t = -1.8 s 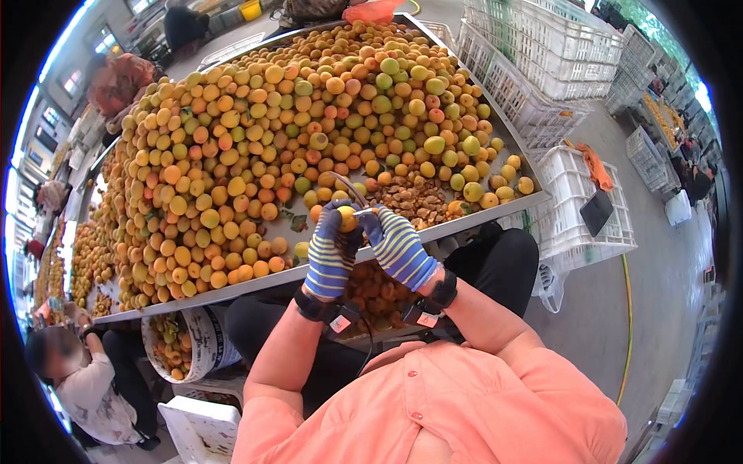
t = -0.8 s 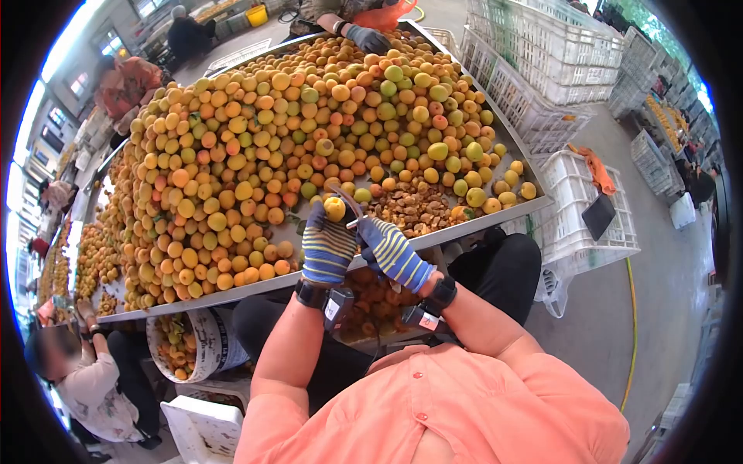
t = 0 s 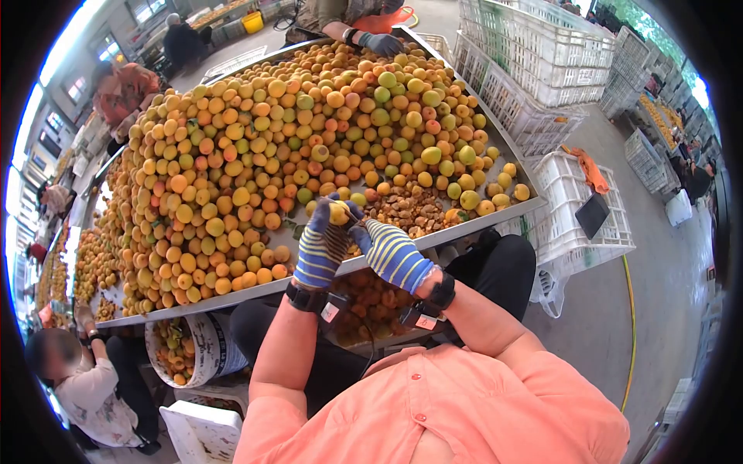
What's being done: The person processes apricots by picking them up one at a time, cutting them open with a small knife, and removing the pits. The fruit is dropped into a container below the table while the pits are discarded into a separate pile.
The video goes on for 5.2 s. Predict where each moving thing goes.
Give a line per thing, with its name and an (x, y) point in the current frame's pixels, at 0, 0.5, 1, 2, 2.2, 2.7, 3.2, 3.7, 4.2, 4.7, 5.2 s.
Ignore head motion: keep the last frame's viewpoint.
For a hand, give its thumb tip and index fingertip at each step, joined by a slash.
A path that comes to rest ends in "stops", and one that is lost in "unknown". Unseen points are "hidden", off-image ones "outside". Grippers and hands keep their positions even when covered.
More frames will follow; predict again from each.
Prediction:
curved knife with red handle: (356, 220) (353, 224) (355, 226) (353, 232) (350, 233) (366, 229) (375, 221) (380, 204) (370, 209) (377, 205) (352, 221)
left hand: (322, 205)/(344, 198) (329, 208)/(339, 192) (334, 208)/(341, 199) (331, 215)/(336, 203) (333, 212)/(333, 202) (353, 213)/(331, 191) (351, 209)/(338, 200) (361, 215)/(363, 214) (358, 213)/(369, 218) (373, 218)/(371, 221) (355, 216)/(371, 218)
right hand: (355, 232)/(360, 222) (352, 235)/(362, 228) (357, 236)/(367, 235) (353, 241)/(366, 240) (348, 242)/(359, 242) (359, 240)/(369, 241) (372, 230)/(372, 237) (372, 216)/(376, 212) (362, 219)/(377, 216) (372, 212)/(376, 218) (348, 228)/(356, 218)

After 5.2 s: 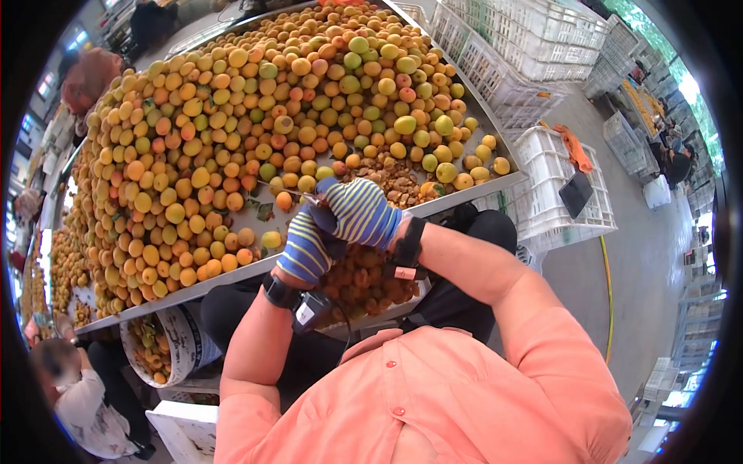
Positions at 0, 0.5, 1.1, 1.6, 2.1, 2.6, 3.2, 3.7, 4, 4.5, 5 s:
curved knife with red handle: (318, 201) (352, 169) (371, 184) (368, 181) (402, 149) (390, 140) (360, 151) (355, 191) (373, 163) (373, 173) (381, 184)
yellow apricot: hidden (334, 200) (357, 205) (336, 220) (349, 226) (340, 222) (330, 218) (347, 234) hidden hidden hidden
left hand: (322, 194)/(339, 195) (311, 188)/(325, 195) (361, 267)/(364, 246) (330, 211)/(338, 204) (336, 203)/(359, 201) (317, 198)/(346, 213) (305, 190)/(340, 208) (326, 210)/(362, 224) (378, 272)/(368, 251) (290, 201)/(281, 181) (281, 202)/(278, 187)
right hand: (314, 209)/(322, 196) (359, 171)/(342, 185) (359, 204)/(367, 197) (354, 193)/(356, 197) (374, 148)/(366, 174) (372, 136)/(363, 167) (340, 173)/(344, 183) (345, 206)/(346, 202) (362, 172)/(375, 171) (369, 187)/(375, 182) (377, 197)/(383, 192)

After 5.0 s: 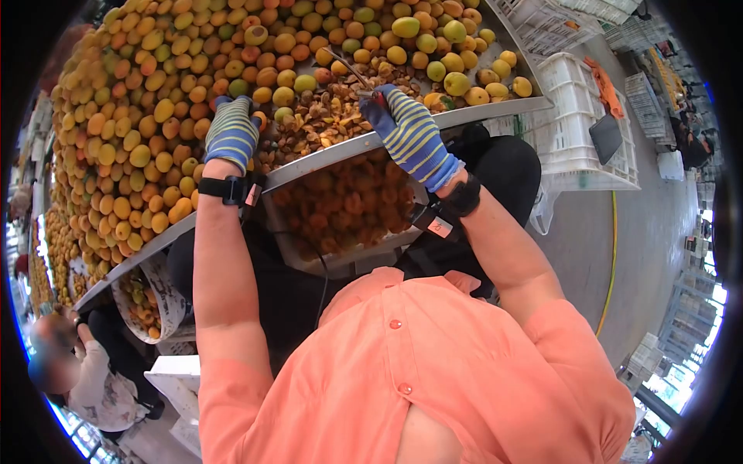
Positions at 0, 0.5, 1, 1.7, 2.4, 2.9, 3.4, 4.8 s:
curved knife with red handle: (370, 89) (367, 87) (367, 111) (466, 101) (480, 99) (479, 101) (478, 95) (443, 72)
orange apricot: (258, 119) (258, 100) (368, 147) (469, 84) (486, 87) (485, 90) (483, 83) (433, 87)
left hand: (251, 122)/(247, 105) (260, 103)/(250, 95) (342, 172)/(327, 157) (340, 231)/(371, 240) (351, 234)/(373, 237) (380, 196)/(382, 178) (342, 155)/(333, 134) (349, 175)/(346, 157)
right hand: (364, 105)/(373, 99) (360, 100)/(362, 99) (360, 127)/(357, 149) (476, 69)/(444, 81) (489, 73)/(458, 83) (489, 74)/(458, 83) (486, 67)/(460, 81) (429, 77)/(420, 86)

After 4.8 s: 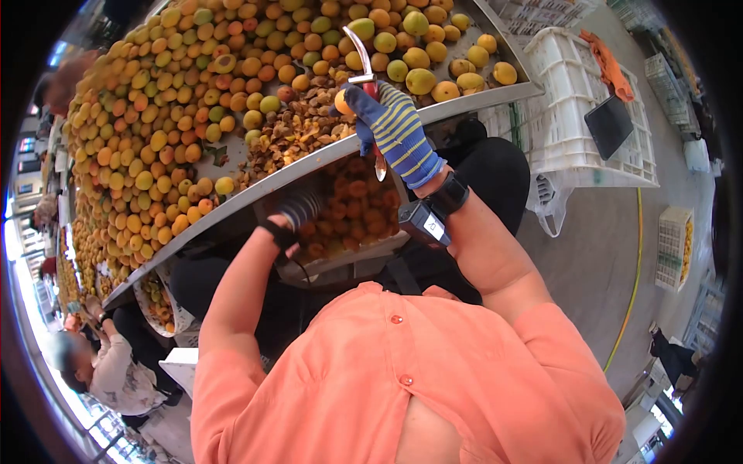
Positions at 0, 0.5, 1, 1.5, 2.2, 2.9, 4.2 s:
curved knife with red handle: (368, 79) (263, 134) (229, 121) (207, 123) (202, 120) (186, 134) (258, 143)
orange apricot: (345, 102) (266, 149) (214, 141) (196, 130) (197, 141) (208, 122) (227, 137)
left hand: (325, 185)/(322, 167) (242, 152)/(270, 133) (195, 147)/(213, 119) (193, 132)/(192, 115) (178, 139)/(203, 122) (187, 123)/(208, 108) (219, 131)/(232, 106)
right hand: (347, 89)/(350, 98) (258, 163)/(259, 135) (230, 133)/(232, 148) (206, 125)/(209, 143) (199, 133)/(209, 128) (196, 124)/(206, 163) (248, 157)/(270, 151)

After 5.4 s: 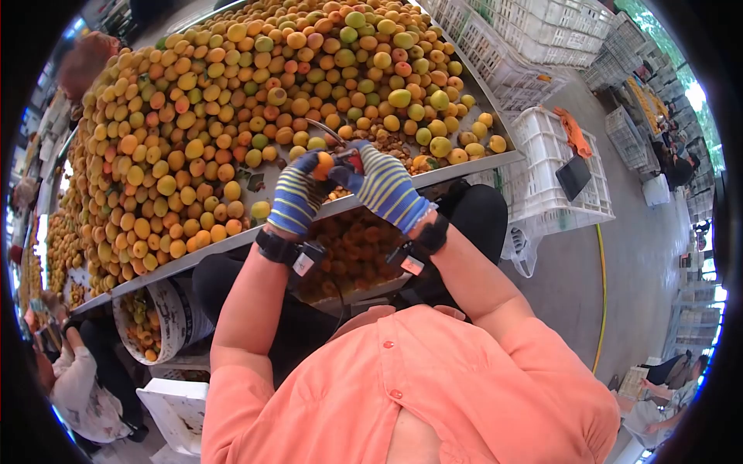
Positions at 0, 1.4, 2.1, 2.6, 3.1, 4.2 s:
curved knife with red handle: (346, 150) (410, 91) (381, 97) (382, 84) (409, 114) (428, 112)
orange apricot: (322, 165) (344, 172) (334, 170) hidden hidden (323, 228)
left hand: (311, 155)/(326, 153) (347, 175)/(353, 157) (344, 169)/(345, 153) (358, 175)/(353, 156) (366, 167)/(360, 147) (339, 226)/(340, 229)
right hand: (331, 172)/(347, 155) (390, 84)/(381, 108) (350, 98)/(348, 104) (362, 89)/(355, 91) (402, 80)/(390, 90) (422, 100)/(418, 121)

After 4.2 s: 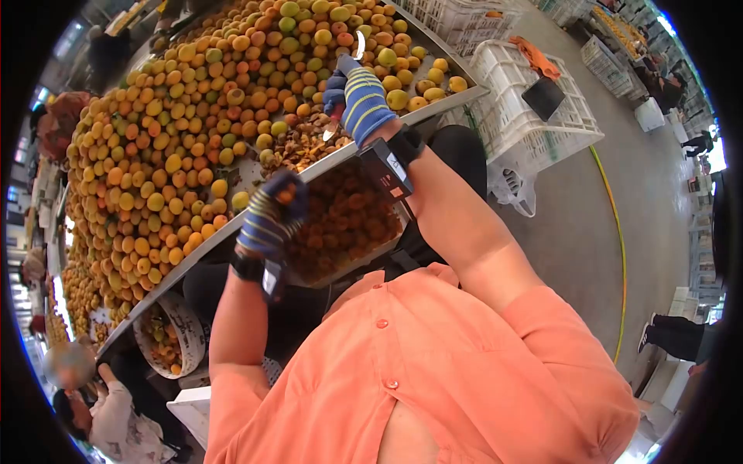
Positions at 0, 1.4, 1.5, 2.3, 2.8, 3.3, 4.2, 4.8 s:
curved knife with red handle: (353, 63) (308, 101) (291, 105) (257, 129) (252, 134) (262, 119) (271, 147) (297, 130)
golden yellow apricot: (219, 188) (223, 161) (226, 151) (249, 148) (244, 150) (247, 137) (244, 142) (246, 149)
left hand: (300, 188)/(303, 192) (221, 161)/(224, 154) (216, 156)/(226, 140) (233, 141)/(250, 132) (232, 141)/(245, 139) (229, 133)/(247, 125) (222, 137)/(245, 130) (224, 140)/(250, 138)
right hand: (344, 54)/(345, 73) (308, 112)/(313, 113) (294, 118)/(292, 121) (258, 138)/(266, 137) (249, 145)/(260, 147) (269, 115)/(272, 141) (277, 161)/(294, 156) (296, 143)/(314, 139)

